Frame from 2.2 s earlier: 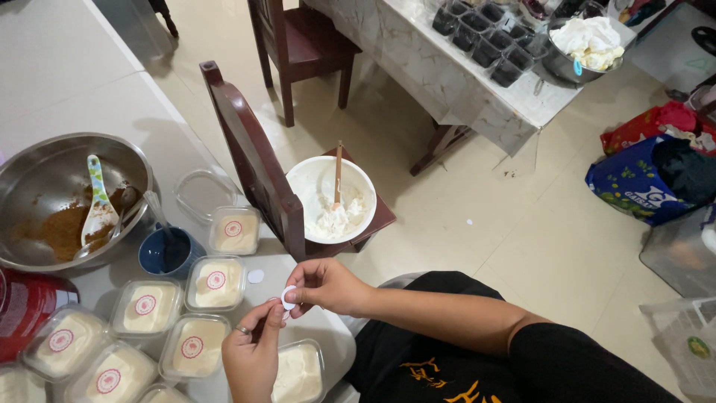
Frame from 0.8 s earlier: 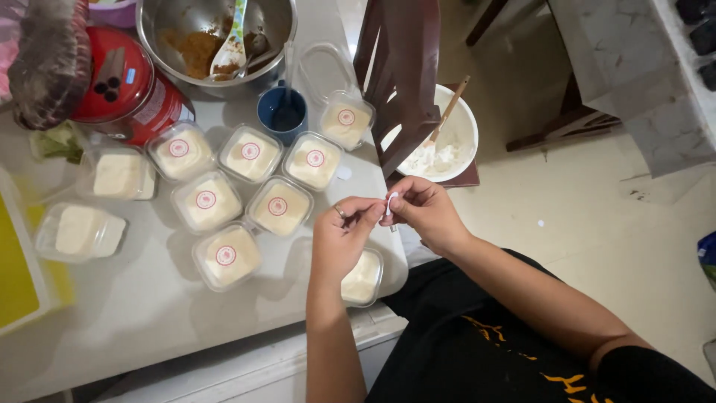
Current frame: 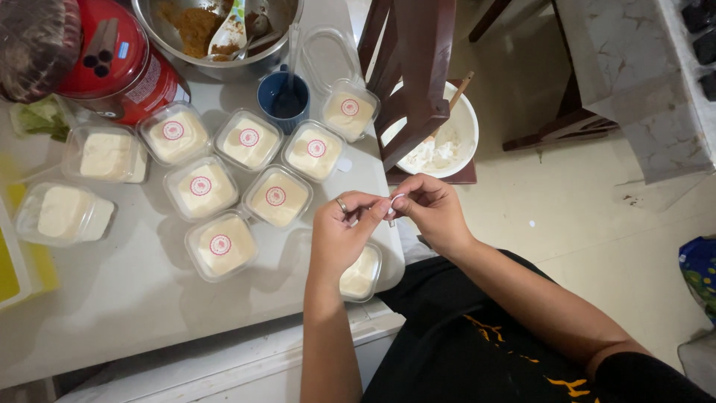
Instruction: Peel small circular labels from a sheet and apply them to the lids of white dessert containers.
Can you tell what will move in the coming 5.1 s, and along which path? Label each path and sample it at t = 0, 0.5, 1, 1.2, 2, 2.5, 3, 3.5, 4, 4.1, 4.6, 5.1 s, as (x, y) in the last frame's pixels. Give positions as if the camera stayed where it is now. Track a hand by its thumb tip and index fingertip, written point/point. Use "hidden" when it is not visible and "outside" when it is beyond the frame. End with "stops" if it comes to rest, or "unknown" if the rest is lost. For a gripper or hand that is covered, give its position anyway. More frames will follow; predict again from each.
round red-and-white label: (394, 203) (391, 205) (391, 205) (391, 206) (389, 205) (358, 189) (361, 190) (306, 183) (332, 188) (340, 192) (372, 242) (352, 265)
left hand: (383, 205)/(386, 205) (383, 206)/(387, 209) (386, 207)/(386, 210) (385, 208)/(387, 211) (381, 204)/(382, 205) (349, 187)/(352, 188) (346, 189)/(349, 189) (293, 189)/(294, 188) (306, 192)/(311, 193) (315, 194)/(320, 194) (297, 191)/(296, 191) (292, 188)/(290, 185)
right hand: (396, 200)/(398, 199) (398, 201)/(399, 199) (398, 201)/(399, 200) (397, 201)/(398, 200) (394, 201)/(394, 198) (359, 202)/(364, 188) (361, 198)/(365, 194) (381, 168)/(383, 168) (361, 184)/(358, 166) (356, 194)/(353, 176) (373, 228)/(368, 226) (348, 263)/(317, 252)

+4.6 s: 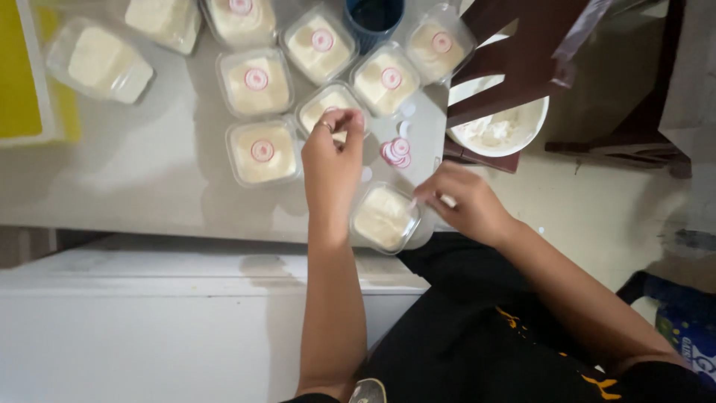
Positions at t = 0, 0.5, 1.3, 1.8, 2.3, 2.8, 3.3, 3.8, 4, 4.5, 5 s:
round red-and-white label: (415, 201) (386, 219) (386, 219) (386, 219) (380, 207) (372, 193) (358, 188) (352, 183) (342, 187) (314, 198) (314, 198)
clear lidded tub of white dessert: (385, 217) (385, 217) (385, 217) (385, 217) (374, 224) (368, 191) (358, 185) (362, 192) (352, 193) stops
left hand: (363, 121)/(358, 122) (361, 115)/(358, 112) (362, 118)/(358, 112) (359, 120)/(356, 113) (359, 121)/(356, 115) (294, 113)/(289, 102) (287, 121)/(281, 110) (279, 119)/(274, 111) (289, 129)/(281, 124) (243, 134)/(237, 120) (255, 125)/(250, 113)
right hand: (427, 186)/(425, 182) (389, 214)/(362, 193) (386, 210)/(366, 194) (389, 218)/(374, 189) (369, 265)/(362, 196) (382, 238)/(376, 177) (376, 229)/(366, 191) (373, 182)/(360, 179) (354, 178)/(370, 189) (381, 212)/(361, 192) (374, 224)/(354, 195)

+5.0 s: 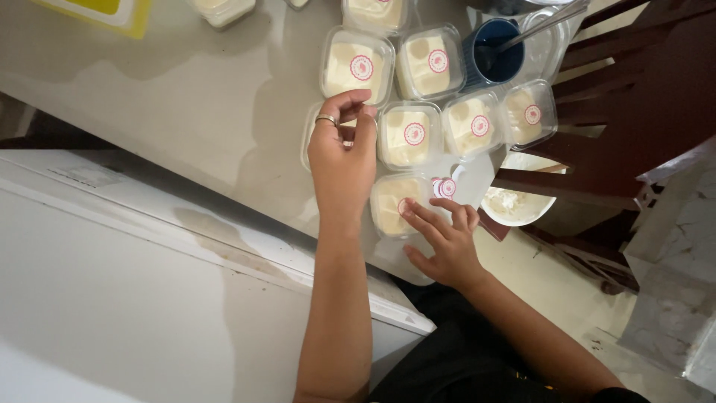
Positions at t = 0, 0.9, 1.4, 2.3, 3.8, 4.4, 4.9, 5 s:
clear lidded tub of white dessert: (222, 8) (222, 8) (222, 8) (222, 8) (334, 69) (426, 233) stops
left hand: (370, 110)/(367, 97) (365, 115)/(363, 107) (368, 116)/(363, 107) (367, 121)/(364, 110) (223, 139)/(201, 130) (286, 116)/(270, 105) (318, 101)/(308, 94) (317, 100)/(307, 93)
right hand: (409, 245)/(407, 211) (414, 251)/(412, 203) (434, 244)/(434, 199) (407, 254)/(423, 201) (329, 128)/(340, 34) (413, 267)/(424, 217) (443, 190)/(441, 173) (437, 189)/(435, 171)

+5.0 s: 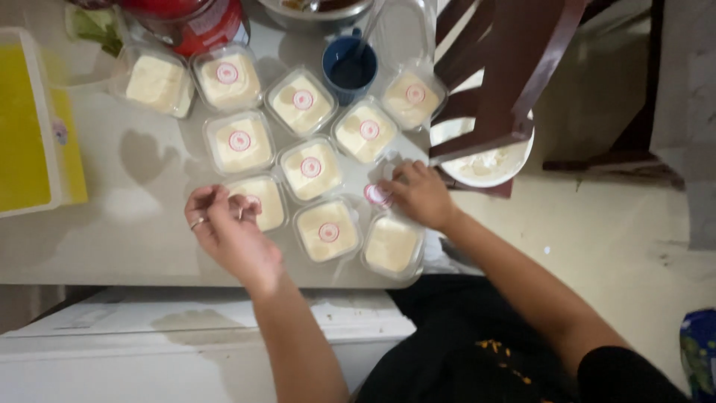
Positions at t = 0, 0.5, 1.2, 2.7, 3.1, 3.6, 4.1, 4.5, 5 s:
round red-and-white label: hidden (390, 185) (434, 180) (434, 171) (431, 175) (443, 171) (446, 172) (446, 172) (446, 177)
left hand: (220, 192)/(209, 191) (286, 170)/(282, 167) (434, 189)/(435, 177) (430, 178)/(433, 170) (426, 179)/(403, 166) (431, 180)/(414, 157) (432, 181)/(415, 157) (431, 182)/(415, 158) (433, 185)/(418, 164)
right hand: (397, 196)/(385, 181) (396, 200)/(395, 176) (443, 190)/(449, 176) (444, 180)/(440, 180) (441, 183)/(436, 181) (447, 179)/(445, 178) (448, 180)/(447, 181) (450, 181)/(447, 181) (449, 181)/(440, 181)

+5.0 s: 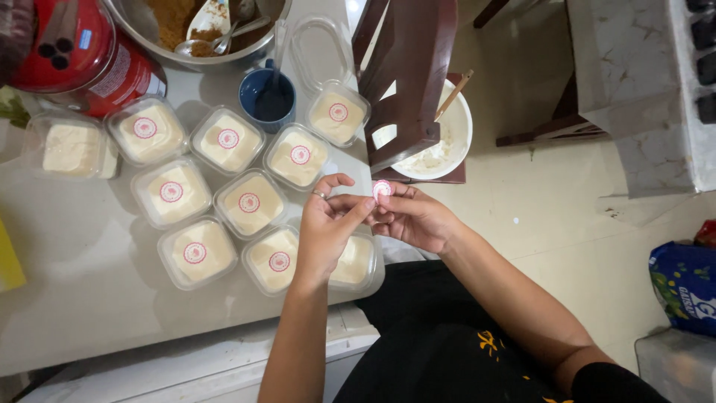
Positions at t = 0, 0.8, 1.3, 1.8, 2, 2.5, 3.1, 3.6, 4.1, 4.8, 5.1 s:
round red-and-white label: (381, 190) (373, 194) (375, 197) (370, 200) (369, 204) (374, 199) (372, 198) (372, 200) (375, 198) (377, 201) (387, 212)
left hand: (368, 202)/(352, 182) (367, 205)/(350, 183) (364, 204)/(345, 182) (359, 206)/(339, 193) (360, 209)/(338, 202) (358, 204)/(343, 190) (357, 203)/(357, 198) (362, 204)/(363, 202) (364, 198)/(362, 197) (367, 200)/(364, 197) (382, 212)/(378, 207)
right hand: (385, 194)/(377, 194) (379, 199)/(382, 196) (379, 202)/(382, 202) (374, 211)/(375, 208) (373, 206)/(370, 204) (374, 200)/(371, 198) (377, 198)/(374, 197) (376, 202)/(372, 197) (378, 199)/(374, 195) (384, 201)/(377, 197) (390, 208)/(389, 204)

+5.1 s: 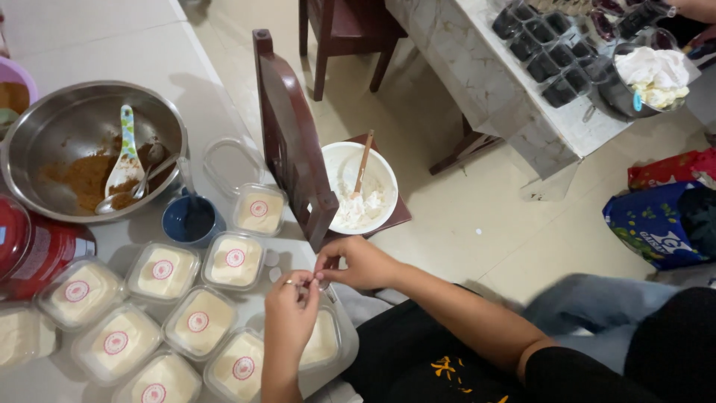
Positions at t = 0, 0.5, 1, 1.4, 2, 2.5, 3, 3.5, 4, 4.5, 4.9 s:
round red-and-white label: (320, 279) (325, 266) (315, 262) (318, 269) (323, 273) (337, 278) (337, 264) (339, 256) (334, 259) (315, 253) (314, 251)
left hand: (316, 281)/(310, 277) (312, 269)/(315, 264) (307, 268)/(308, 262) (309, 269)/(311, 270) (314, 273)/(320, 272) (325, 278)/(327, 279) (326, 265)/(328, 267) (320, 259)/(327, 258) (323, 258)/(330, 260) (311, 256)/(318, 256) (308, 258)/(316, 249)
right hand: (320, 275)/(318, 271) (327, 257)/(325, 259) (323, 259)/(320, 257) (323, 267)/(321, 265) (327, 270)/(326, 269) (337, 269)/(337, 268) (336, 258)/(336, 260) (336, 261)/(336, 261) (332, 255)/(333, 253) (323, 257)/(323, 253) (327, 245)/(329, 241)

